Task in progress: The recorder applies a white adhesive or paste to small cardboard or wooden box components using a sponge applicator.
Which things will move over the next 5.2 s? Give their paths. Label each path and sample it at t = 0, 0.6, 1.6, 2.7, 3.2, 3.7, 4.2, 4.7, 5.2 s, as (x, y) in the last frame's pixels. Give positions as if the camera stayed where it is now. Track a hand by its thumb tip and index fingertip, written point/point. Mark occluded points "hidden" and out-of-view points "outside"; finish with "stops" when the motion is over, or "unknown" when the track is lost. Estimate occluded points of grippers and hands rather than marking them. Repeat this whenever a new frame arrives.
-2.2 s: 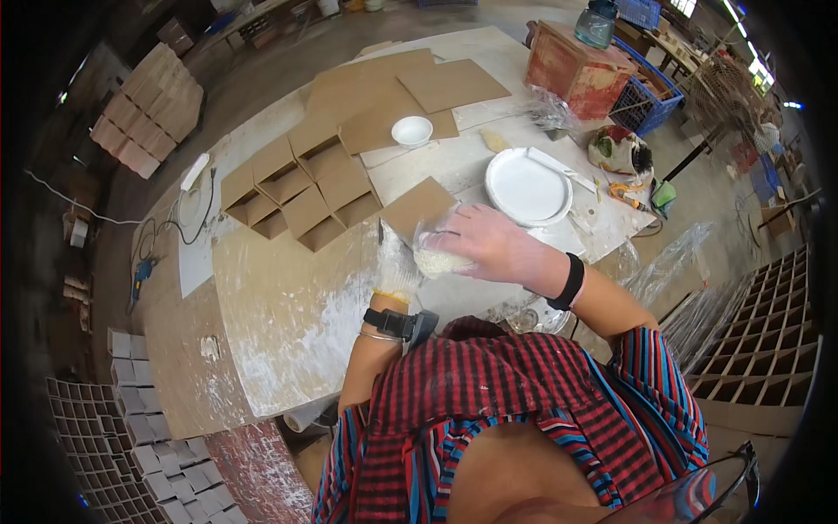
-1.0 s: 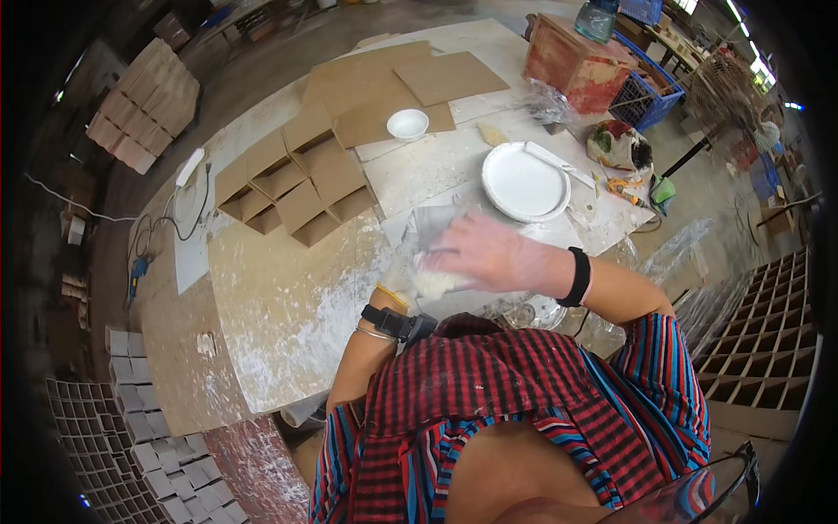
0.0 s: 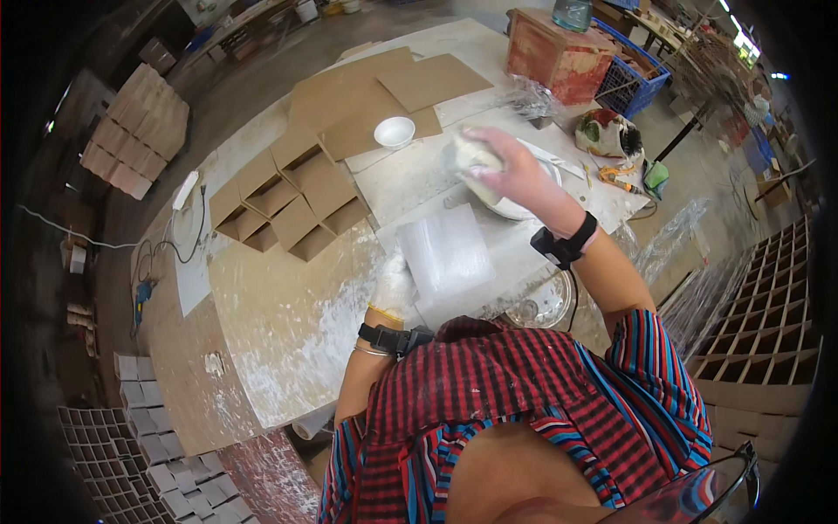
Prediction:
paste-covered sponge applicator: (477, 164) (480, 165) (406, 261) (424, 275) (420, 283) (440, 214) (438, 218) (428, 250) (419, 278)
white-coated small open box: (445, 253) (406, 224) (395, 220) (415, 236) (430, 242) (439, 252) (439, 253) (441, 258) (429, 245)
left hand: (401, 234)/(426, 229) (377, 234)/(394, 218) (360, 219)/(393, 205) (378, 220)/(426, 212) (425, 245)/(437, 227) (395, 218)/(430, 219) (396, 216)/(438, 215) (418, 245)/(437, 226) (435, 259)/(443, 239)
right hand: (473, 176)/(462, 139) (489, 143)/(471, 134) (425, 260)/(401, 236) (448, 274)/(411, 267) (442, 278)/(405, 267) (451, 216)/(431, 182) (453, 235)/(429, 182) (440, 262)/(414, 238) (441, 283)/(410, 257)

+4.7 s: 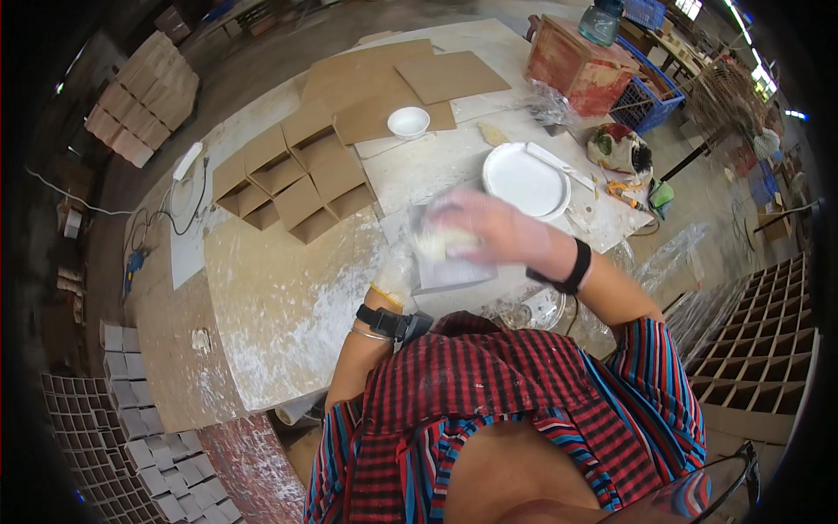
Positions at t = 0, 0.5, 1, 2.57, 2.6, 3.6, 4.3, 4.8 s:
paste-covered sponge applicator: (444, 241) (431, 268) (468, 256) (443, 274) (443, 274) (457, 231) (504, 168) (472, 189)
white-coated small open box: (450, 252) (438, 237) (431, 240) (433, 225) (433, 225) (447, 252) (432, 238) (418, 228)
left hand: (430, 235)/(449, 219) (444, 252)/(452, 233) (396, 218)/(427, 217) (397, 215)/(425, 205) (398, 214)/(426, 206) (403, 217)/(437, 215) (390, 231)/(411, 219) (378, 220)/(401, 207)
right hand: (454, 254)/(431, 226) (452, 275)/(425, 246) (480, 265)/(458, 235) (462, 267)/(435, 233) (465, 267)/(433, 239) (474, 234)/(445, 208) (511, 181)/(502, 139) (485, 204)/(469, 159)

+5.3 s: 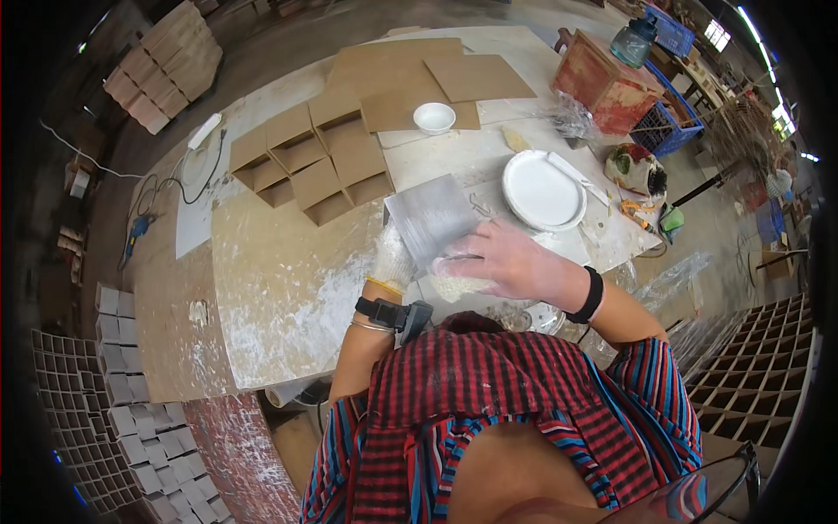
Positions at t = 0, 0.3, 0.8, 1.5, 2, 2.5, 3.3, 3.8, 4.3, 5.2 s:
paste-covered sponge applicator: (457, 280) (445, 211) (451, 212) (490, 171) (525, 178) (472, 210) (450, 261) (432, 253) (403, 232) (304, 322)
white-coated small open box: (433, 221) (461, 240) (468, 246) (460, 244) (423, 212) (447, 225) (459, 232) (436, 240) (405, 276) (371, 363)
left hand: (405, 207)/(431, 201) (425, 203)/(444, 197) (446, 216)/(460, 214) (428, 220)/(450, 214) (405, 226)/(415, 207) (420, 208)/(441, 197) (452, 216)/(466, 212) (402, 217)/(430, 214) (349, 249)/(385, 240) (355, 372)/(340, 347)
right hand: (475, 278)/(437, 258) (460, 231)/(432, 196) (464, 227)/(433, 199) (490, 193)/(471, 161) (533, 193)/(524, 152) (486, 222)/(462, 183) (471, 258)/(435, 235) (451, 268)/(416, 239) (420, 256)/(386, 230) (330, 333)/(288, 326)

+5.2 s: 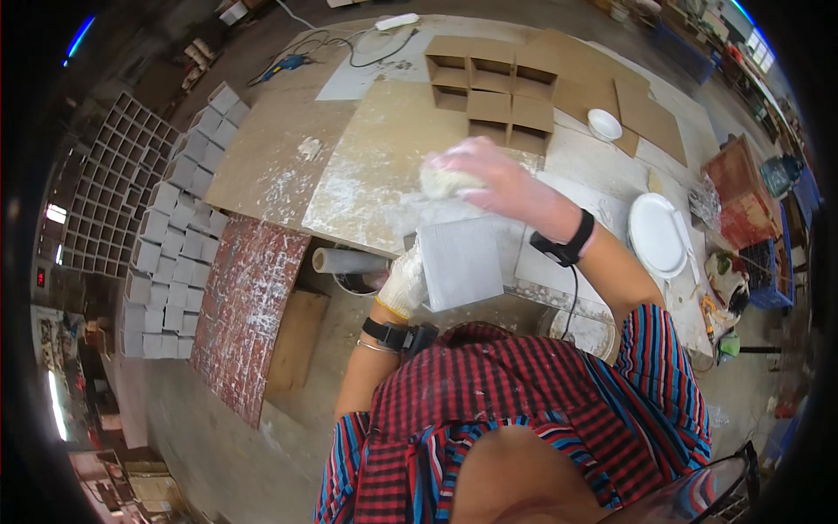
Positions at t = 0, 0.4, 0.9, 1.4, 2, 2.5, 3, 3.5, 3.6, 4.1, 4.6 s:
paste-covered sponge applicator: (448, 179) (391, 178) (259, 266) (239, 277) (246, 234) (248, 173) (254, 180) (319, 136) (320, 135) (294, 154) (304, 157)
white-coated small open box: (460, 262) (396, 253) (337, 283) (307, 285) (291, 255) (297, 234) (290, 209) (268, 191) (266, 185) (264, 192) (229, 180)
left hand: (442, 260)/(442, 233) (378, 277)/(383, 256) (306, 303)/(312, 275) (288, 313)/(285, 295) (268, 271)/(270, 257) (268, 235)/(273, 225) (270, 208)/(277, 198) (269, 201)/(268, 180) (264, 195)/(264, 172) (242, 192)/(248, 186) (205, 171)/(215, 167)
right hand: (460, 204)/(434, 173) (404, 188)/(380, 148) (276, 275)/(249, 259) (255, 280)/(227, 270) (264, 236)/(233, 233) (261, 174)/(234, 167) (272, 185)/(236, 174) (324, 143)/(319, 120) (324, 144)/(321, 122) (293, 154)/(302, 140) (301, 158)/(310, 147)

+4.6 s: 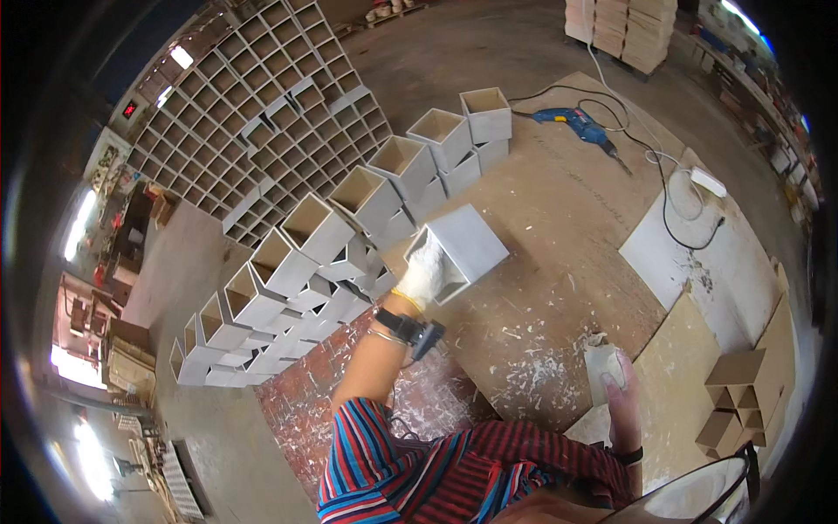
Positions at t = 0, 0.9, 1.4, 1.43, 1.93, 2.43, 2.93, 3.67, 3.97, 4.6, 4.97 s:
paste-covered sponge applicator: (604, 371) (599, 363) (599, 353) (599, 353) (600, 353) (623, 367) (645, 452) outside outside outside outside
white-coated small open box: (458, 253) (448, 93) (474, 83) (475, 82) stops
brown small open box: (721, 434) (721, 434) (721, 434) (721, 434) (721, 434) (721, 434) (721, 434) (723, 416) (707, 438) (641, 520) (659, 523)
left hand: (436, 225)/(450, 222) (441, 52)/(459, 72) (483, 67)/(480, 67) (486, 72)/(479, 69) (482, 55)/(477, 55) (570, 186)/(569, 163) (671, 328)/(671, 312) (724, 409)/(721, 408) (686, 448)/(699, 430) (648, 517)/(643, 506) (662, 522)/(657, 512)
right hand: (605, 379)/(614, 354) (600, 374)/(607, 352) (597, 365)/(605, 346) (597, 365)/(605, 345) (598, 362)/(604, 347) (625, 370)/(633, 353) (643, 458)/(656, 438) outside outside outside outside

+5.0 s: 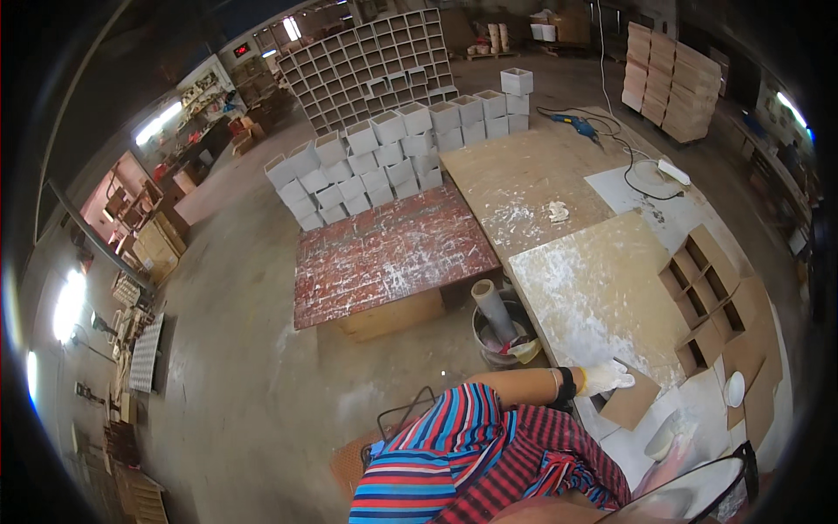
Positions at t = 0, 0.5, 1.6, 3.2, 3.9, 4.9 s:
paste-covered sponge applicator: (669, 435) (671, 479) (686, 476) (681, 422) (666, 435) (659, 447)
brown small open box: (626, 396) (648, 433) (659, 442) (655, 431) (659, 438) (660, 438)
left hand: (630, 387)/(621, 384) (652, 426)/(641, 425) (654, 413)/(652, 420) stops
right hand: (680, 432)/(690, 423) (675, 486)/(686, 475) (686, 474)/(698, 472) (678, 422)/(687, 420) (669, 438)/(676, 426) (657, 456)/(662, 437)

